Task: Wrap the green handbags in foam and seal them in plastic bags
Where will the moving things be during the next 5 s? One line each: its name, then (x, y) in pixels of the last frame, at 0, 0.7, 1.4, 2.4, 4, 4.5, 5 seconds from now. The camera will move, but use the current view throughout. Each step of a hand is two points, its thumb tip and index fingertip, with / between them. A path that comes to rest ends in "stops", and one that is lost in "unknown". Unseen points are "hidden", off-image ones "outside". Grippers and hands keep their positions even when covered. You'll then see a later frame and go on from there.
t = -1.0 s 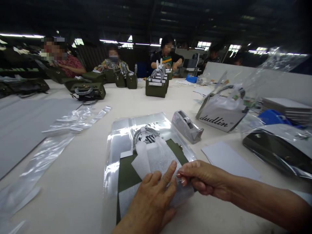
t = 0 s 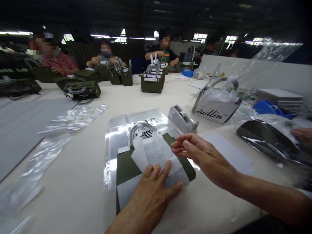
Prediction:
white foam wrap: (154, 162) (150, 153) (150, 158) (148, 167) hidden hidden hidden
piece of clear tape: hidden hidden hidden hidden (193, 119) (199, 124) (199, 132)
left hand: (172, 193)/(183, 183) (136, 145)/(142, 136) (131, 174)/(143, 153) (131, 181)/(125, 182) unknown
right hand: (183, 144)/(177, 143) (155, 151)/(151, 157) (147, 165)/(138, 160) (148, 178)/(129, 177) (194, 115)/(196, 115) (200, 125)/(204, 125) (199, 132)/(200, 133)

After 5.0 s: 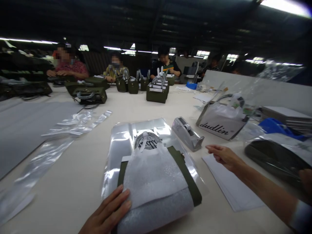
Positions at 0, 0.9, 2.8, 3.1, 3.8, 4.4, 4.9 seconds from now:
olive green handbag: (157, 182) (150, 184) (151, 185) (152, 184) (150, 179) (160, 194) (201, 193)
white foam wrap: hidden (157, 181) (159, 183) (159, 182) (155, 178) (160, 191) (198, 192)
piece of clear tape: (205, 148) (124, 213) hidden hidden hidden hidden hidden
right hand: (206, 148)/(206, 149) (136, 211)/(136, 218) outside outside outside/(122, 209) (137, 137)/(143, 141) unknown

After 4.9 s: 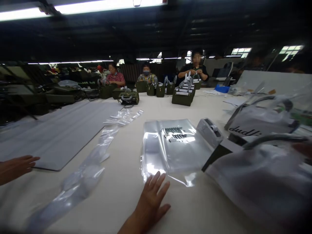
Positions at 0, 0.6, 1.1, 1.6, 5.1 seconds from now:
olive green handbag: (217, 170) (272, 178) stops
white foam wrap: (219, 169) (277, 180) stops
clear printed plastic bag: (175, 147) (175, 147) (176, 146) (176, 146) (169, 153)
left hand: (165, 201)/(169, 185) (165, 187)/(168, 179) (163, 173)/(163, 178) (166, 174)/(166, 175) (177, 159)/(182, 161)

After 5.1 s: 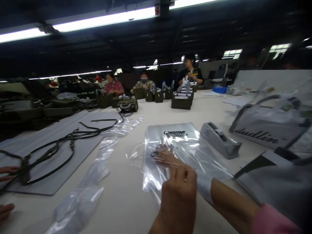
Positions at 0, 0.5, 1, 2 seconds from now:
olive green handbag: (280, 185) (280, 185) (246, 187) (201, 190)
white foam wrap: (283, 190) (283, 190) (245, 186) (203, 180)
clear printed plastic bag: (173, 166) (173, 163) (171, 174) (180, 158)
left hand: (185, 177)/(191, 180) (181, 164)/(183, 167) (188, 159)/(183, 163) (186, 192)/(190, 183)

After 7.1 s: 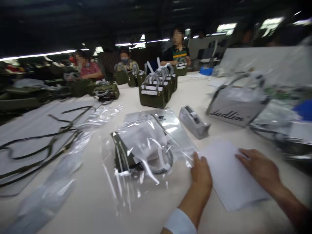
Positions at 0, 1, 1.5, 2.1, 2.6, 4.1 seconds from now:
white paper sheet: (229, 174) (244, 169) (243, 172) (252, 205) (254, 222) (225, 206)
left hand: (206, 168)/(206, 158) (211, 167)/(211, 171) (215, 176)/(210, 176) (239, 206)/(223, 174) (226, 182)/(215, 170) (209, 209)/(216, 198)
right hand: (230, 152)/(229, 150) (276, 158)/(268, 152) (294, 180)/(303, 174) (236, 157)/(228, 157) (208, 178)/(209, 182) (241, 197)/(235, 203)

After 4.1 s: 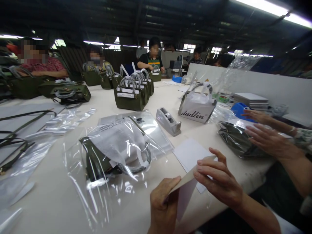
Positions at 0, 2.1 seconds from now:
white paper sheet: (189, 183) (185, 203)
left hand: (179, 191)/(183, 179) (104, 183)/(108, 179)
right hand: (199, 173)/(194, 178) (181, 173)/(178, 173)

